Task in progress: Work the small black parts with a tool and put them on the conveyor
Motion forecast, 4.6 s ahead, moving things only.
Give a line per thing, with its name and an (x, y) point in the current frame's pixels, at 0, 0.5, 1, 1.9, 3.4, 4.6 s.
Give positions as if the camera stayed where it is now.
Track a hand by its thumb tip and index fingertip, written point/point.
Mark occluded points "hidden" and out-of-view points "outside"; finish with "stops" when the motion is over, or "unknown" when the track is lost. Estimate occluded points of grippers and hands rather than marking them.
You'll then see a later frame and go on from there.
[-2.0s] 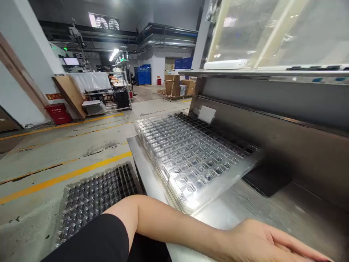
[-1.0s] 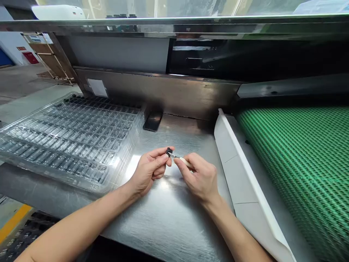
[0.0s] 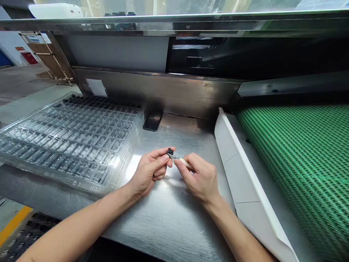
craft knife with cream handle: (184, 162) (184, 162) (186, 160) (172, 171) (185, 157) (188, 157)
small black plastic part: (170, 152) (170, 152) (170, 154) (162, 153) (159, 158) (160, 158)
left hand: (170, 155)/(174, 148) (170, 155)/(174, 149) (171, 156)/(175, 150) (161, 150)/(165, 151) (170, 156)/(170, 151) (172, 157)/(174, 153)
right hand: (178, 158)/(185, 170) (177, 159)/(186, 171) (179, 158)/(187, 170) (168, 169)/(162, 162) (173, 160)/(174, 165) (177, 157)/(178, 165)

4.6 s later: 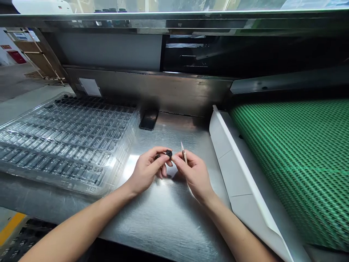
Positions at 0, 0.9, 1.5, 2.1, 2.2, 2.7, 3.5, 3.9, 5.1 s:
craft knife with cream handle: (184, 155) (180, 158) (180, 159) stops
small black plastic part: (169, 154) (166, 151) (166, 151) (167, 152) (167, 152) (167, 152) (167, 152) (167, 153) (169, 162)
left hand: (169, 155)/(171, 151) (167, 153)/(169, 149) (167, 153)/(169, 150) (167, 154)/(169, 151) (167, 154)/(169, 151) (167, 153)/(169, 150) (167, 153)/(169, 151) (167, 154)/(169, 151) (170, 159)/(170, 162)

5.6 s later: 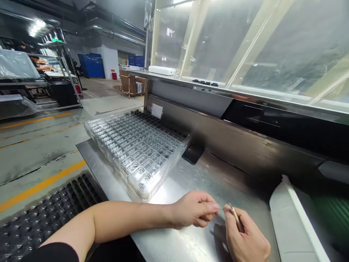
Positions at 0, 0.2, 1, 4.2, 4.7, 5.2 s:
craft knife with cream handle: (235, 215) (230, 212) (219, 207) (211, 196) (206, 196) (201, 196)
left hand: (227, 206)/(214, 211) (226, 220)/(211, 224) (167, 127)/(165, 125) outside/(305, 253) unknown
right hand: (227, 208)/(226, 215) (223, 209)/(222, 211) (215, 206)/(215, 211) (211, 199)/(213, 198) (210, 197)/(210, 198) (202, 201)/(203, 200)

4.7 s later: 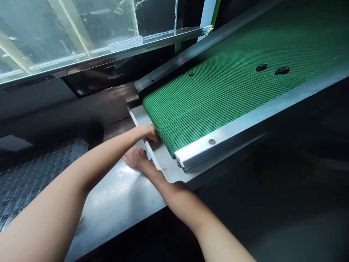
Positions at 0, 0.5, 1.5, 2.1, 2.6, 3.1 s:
craft knife with cream handle: (121, 156) (119, 160) hidden hidden (117, 164) (118, 163)
right hand: (124, 154)/(125, 153) (121, 162)/(122, 160) (118, 166)/(119, 163) stops

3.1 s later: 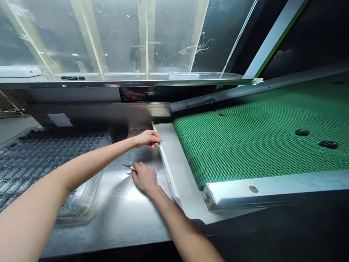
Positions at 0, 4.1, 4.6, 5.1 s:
craft knife with cream handle: (133, 168) (131, 177) (127, 178) hidden
right hand: (133, 170)/(134, 169) (133, 179)/(130, 174) (129, 182)/(131, 178) (128, 182)/(131, 181)

